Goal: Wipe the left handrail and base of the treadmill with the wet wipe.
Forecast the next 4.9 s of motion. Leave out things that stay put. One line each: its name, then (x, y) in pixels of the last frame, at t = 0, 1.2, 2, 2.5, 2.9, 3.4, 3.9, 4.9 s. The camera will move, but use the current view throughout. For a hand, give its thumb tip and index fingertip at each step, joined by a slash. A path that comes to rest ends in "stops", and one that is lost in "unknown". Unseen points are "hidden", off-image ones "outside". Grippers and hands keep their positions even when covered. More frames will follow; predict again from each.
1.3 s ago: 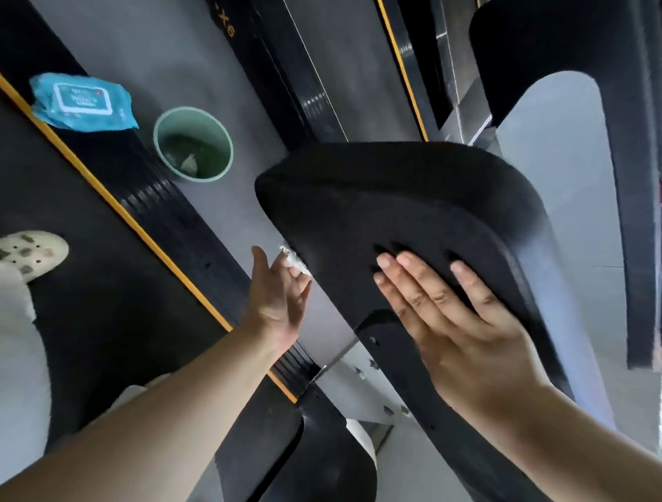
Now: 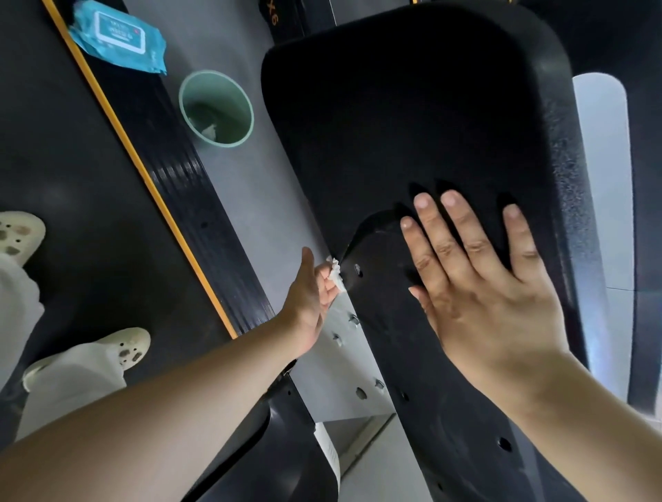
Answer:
crumpled white wet wipe: (335, 274) (303, 203) (258, 115) (291, 58) (321, 92) (329, 166) (345, 199) (360, 224)
left hand: (308, 249)/(336, 262) (258, 156)/(317, 191) (285, 37)/(273, 116) (355, 29)/(304, 80) (392, 102)/(317, 113) (389, 185)/(318, 183) (411, 220)/(342, 218) (414, 242)/(353, 239)
right hand: (422, 266)/(423, 201) (388, 234)/(393, 165) (410, 76)/(410, 21) (409, 43)/(398, 30) (513, 30)/(492, 22) (542, 97)/(527, 62) (547, 153)/(526, 115) (565, 175)/(533, 134)

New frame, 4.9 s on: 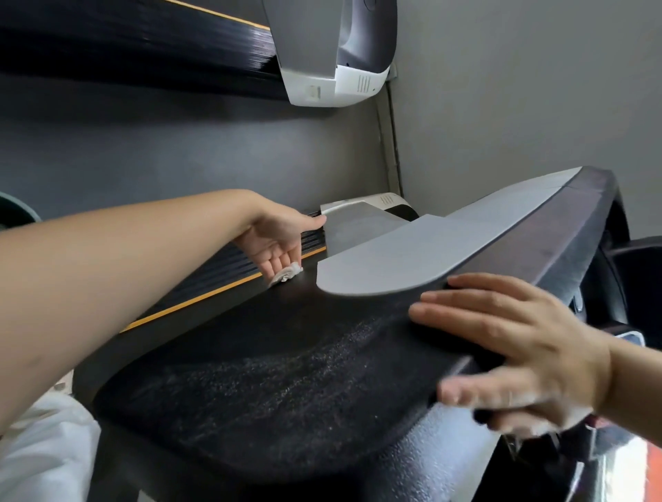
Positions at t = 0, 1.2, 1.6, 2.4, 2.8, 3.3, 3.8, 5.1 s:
crumpled white wet wipe: (287, 273) (368, 239) (342, 249) (247, 288) (170, 311) (59, 354) outside outside
left hand: (327, 216)/(297, 281) (402, 204)/(376, 237) (380, 213)/(360, 251) (283, 248)/(263, 309) (211, 274)/(190, 336) (119, 366)/(121, 375) outside outside
right hand: (470, 397)/(399, 348) (514, 271)/(459, 243) (513, 271)/(460, 241) (523, 271)/(466, 236) (526, 272)/(466, 239) outside/(224, 466) outside outside

